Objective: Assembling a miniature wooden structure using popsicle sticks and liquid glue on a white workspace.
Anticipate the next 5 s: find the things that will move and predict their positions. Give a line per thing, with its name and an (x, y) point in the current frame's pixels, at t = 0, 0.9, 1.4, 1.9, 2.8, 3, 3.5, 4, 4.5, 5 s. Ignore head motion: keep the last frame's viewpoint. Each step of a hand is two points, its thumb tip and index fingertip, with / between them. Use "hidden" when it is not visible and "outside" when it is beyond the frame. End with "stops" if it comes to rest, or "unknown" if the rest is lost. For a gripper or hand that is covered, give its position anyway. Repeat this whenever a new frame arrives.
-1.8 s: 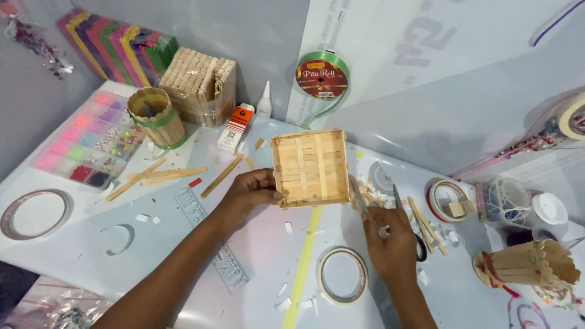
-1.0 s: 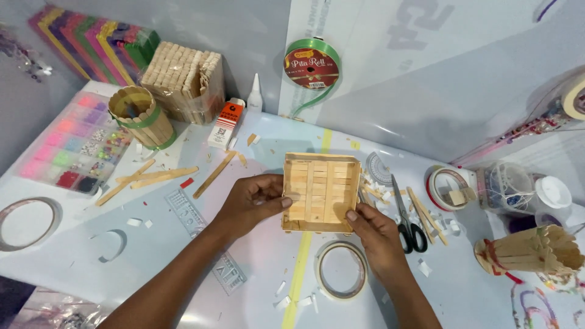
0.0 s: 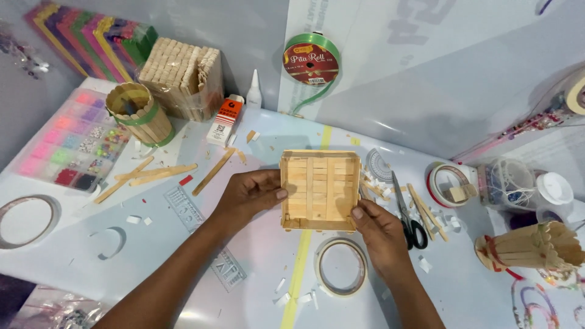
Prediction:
square popsicle-stick tray: (319, 190) (312, 182) (311, 179) (308, 178) (307, 179) (307, 179) (320, 187) (310, 190) (320, 191) (324, 192)
left hand: (285, 194)/(292, 175) (264, 170)/(260, 157) (293, 200)/(296, 202) (290, 198)/(293, 204) (293, 193)/(287, 162) (286, 189)/(282, 157) (303, 209)/(287, 154) (307, 207)/(309, 183) (316, 202)/(299, 213) (319, 200)/(294, 215)
right hand: (355, 211)/(347, 198) (329, 187)/(326, 191) (325, 186)/(322, 189) (323, 188)/(320, 193) (316, 215)/(341, 151) (329, 206)/(343, 163) (328, 202)/(334, 185) (318, 206)/(319, 190) (324, 206)/(322, 189) (328, 209)/(330, 211)

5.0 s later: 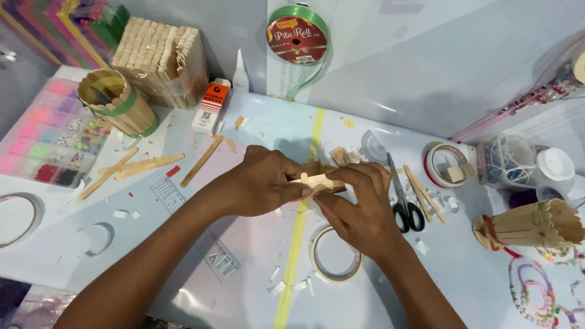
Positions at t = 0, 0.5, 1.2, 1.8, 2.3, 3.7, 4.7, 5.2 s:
square popsicle-stick tray: (313, 179) (311, 183) (311, 179) (312, 177) (308, 173) (317, 171) stops
left hand: (308, 188)/(281, 205) (301, 195)/(297, 204) (308, 209)/(311, 174) (301, 192)/(306, 171) (298, 189)/(303, 169) (291, 185)/(288, 158) (283, 180)/(285, 151) (287, 185)/(289, 159)
right hand: (318, 196)/(320, 199) (315, 197)/(316, 188) (319, 195)/(320, 179) (323, 193)/(323, 176) (330, 193)/(334, 166) (332, 195)/(346, 164) (341, 187)/(345, 174) (344, 181)/(347, 163)

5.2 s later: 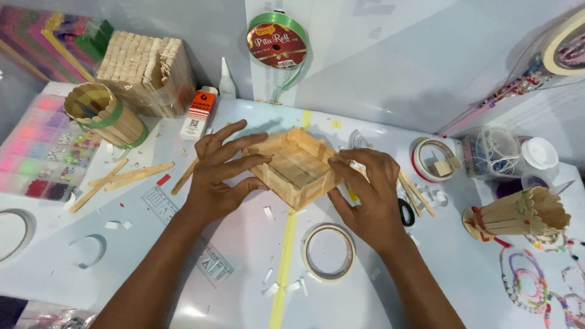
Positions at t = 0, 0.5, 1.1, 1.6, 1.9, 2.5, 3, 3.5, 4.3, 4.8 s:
square popsicle-stick tray: (295, 167) (268, 162) (287, 172) (276, 182) (267, 183) (277, 183) stops
small white glue bottle: (227, 85) (227, 85) (227, 85) (215, 79) (216, 88) (219, 114) (222, 144) (231, 149) (244, 153) (244, 160)
white pointed glue cap: (224, 66) (224, 66) (224, 66) (212, 62) (215, 73) (221, 102) (228, 134) (239, 135) (247, 141) (237, 144)
left hand: (272, 186)/(272, 161) (268, 181)/(267, 161) (294, 208)/(295, 190) (295, 219)/(289, 207) (285, 248)/(293, 197) (199, 141)/(211, 118) (233, 154)/(243, 158) (240, 154)/(252, 160) (241, 154)/(258, 163) (238, 154)/(255, 152)
right hand: (328, 179)/(329, 162) (392, 158)/(390, 152) (353, 151)/(360, 150) (228, 84)/(231, 74) (229, 72)/(220, 77) (228, 87)/(226, 87) (236, 148)/(230, 138) (245, 137)/(235, 138) (246, 145)/(238, 144) (257, 172)/(257, 127)

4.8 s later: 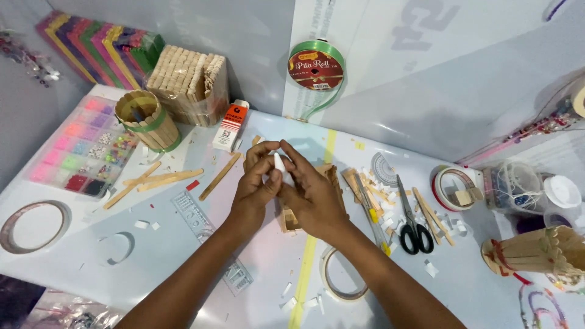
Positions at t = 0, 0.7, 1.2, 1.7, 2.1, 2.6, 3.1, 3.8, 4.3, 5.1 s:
square popsicle-stick tray: (309, 200) (309, 200) (309, 200) (309, 200) (309, 200) (309, 200) (326, 192) (336, 193) (331, 193) (318, 187)
small white glue bottle: (285, 176) (291, 193) (293, 191) (296, 189) (355, 191) (391, 202) (401, 201) (372, 209) (368, 208) (359, 212)
white pointed glue cap: (278, 161) (282, 179) (283, 175) (273, 153) (249, 196) (241, 206) stops
left hand: (276, 169)/(289, 168) (280, 176)/(292, 197) (282, 171)/(297, 196) (268, 149)/(289, 169) (251, 199)/(253, 200) (298, 232)/(302, 216) (310, 212)/(309, 216) (321, 212)/(323, 215) (315, 210)/(318, 214) (311, 217)/(302, 215)
right hand: (289, 187)/(293, 145) (288, 198)/(279, 208) (293, 196)/(283, 209) (293, 189)/(279, 193) (352, 191)/(341, 176) (385, 202)/(376, 185) (386, 202)/(379, 190) (342, 205)/(341, 205) (339, 205)/(340, 209) (333, 212)/(337, 212)

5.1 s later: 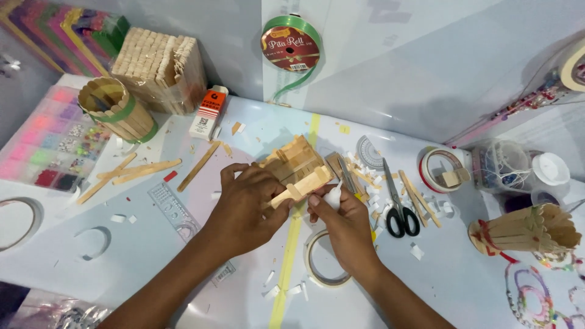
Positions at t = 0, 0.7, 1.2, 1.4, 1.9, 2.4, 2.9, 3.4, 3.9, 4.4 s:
small white glue bottle: (333, 196) (349, 192) (338, 193) (337, 192) (337, 190) (334, 189) stops
left hand: (289, 204)/(280, 202) (283, 196)/(281, 197) (284, 193)/(283, 195) (284, 191)/(283, 195) (286, 192)/(284, 197) (285, 193)/(284, 196) (282, 188)/(283, 195) stops
right hand: (312, 198)/(316, 198) (349, 198)/(344, 181) (341, 197)/(335, 182) stops

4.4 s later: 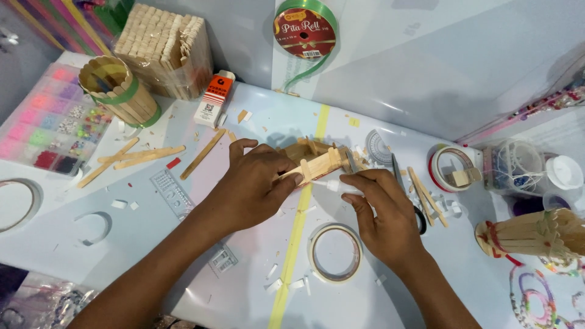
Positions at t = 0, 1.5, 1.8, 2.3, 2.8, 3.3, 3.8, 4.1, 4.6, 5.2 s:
small white glue bottle: (343, 186) (341, 186) (341, 186) (341, 186) (341, 187) (341, 186) (353, 182) (356, 175) (352, 174) (365, 174)
left hand: (292, 179)/(292, 190) (292, 178)/(292, 187) (293, 178)/(293, 189) (291, 179)/(291, 189) (291, 179)/(291, 189) (291, 179)/(291, 190) (290, 180)/(295, 184) (286, 173)/(299, 156) (299, 189)/(305, 151) (298, 181)/(304, 162)
right hand: (351, 192)/(343, 177) (350, 192)/(341, 177) (350, 192)/(341, 177) (351, 194)/(342, 177) (351, 192)/(341, 178) (350, 191)/(342, 177) (356, 187)/(352, 171) (359, 181)/(360, 169) (353, 179)/(356, 164) (365, 180)/(367, 158)

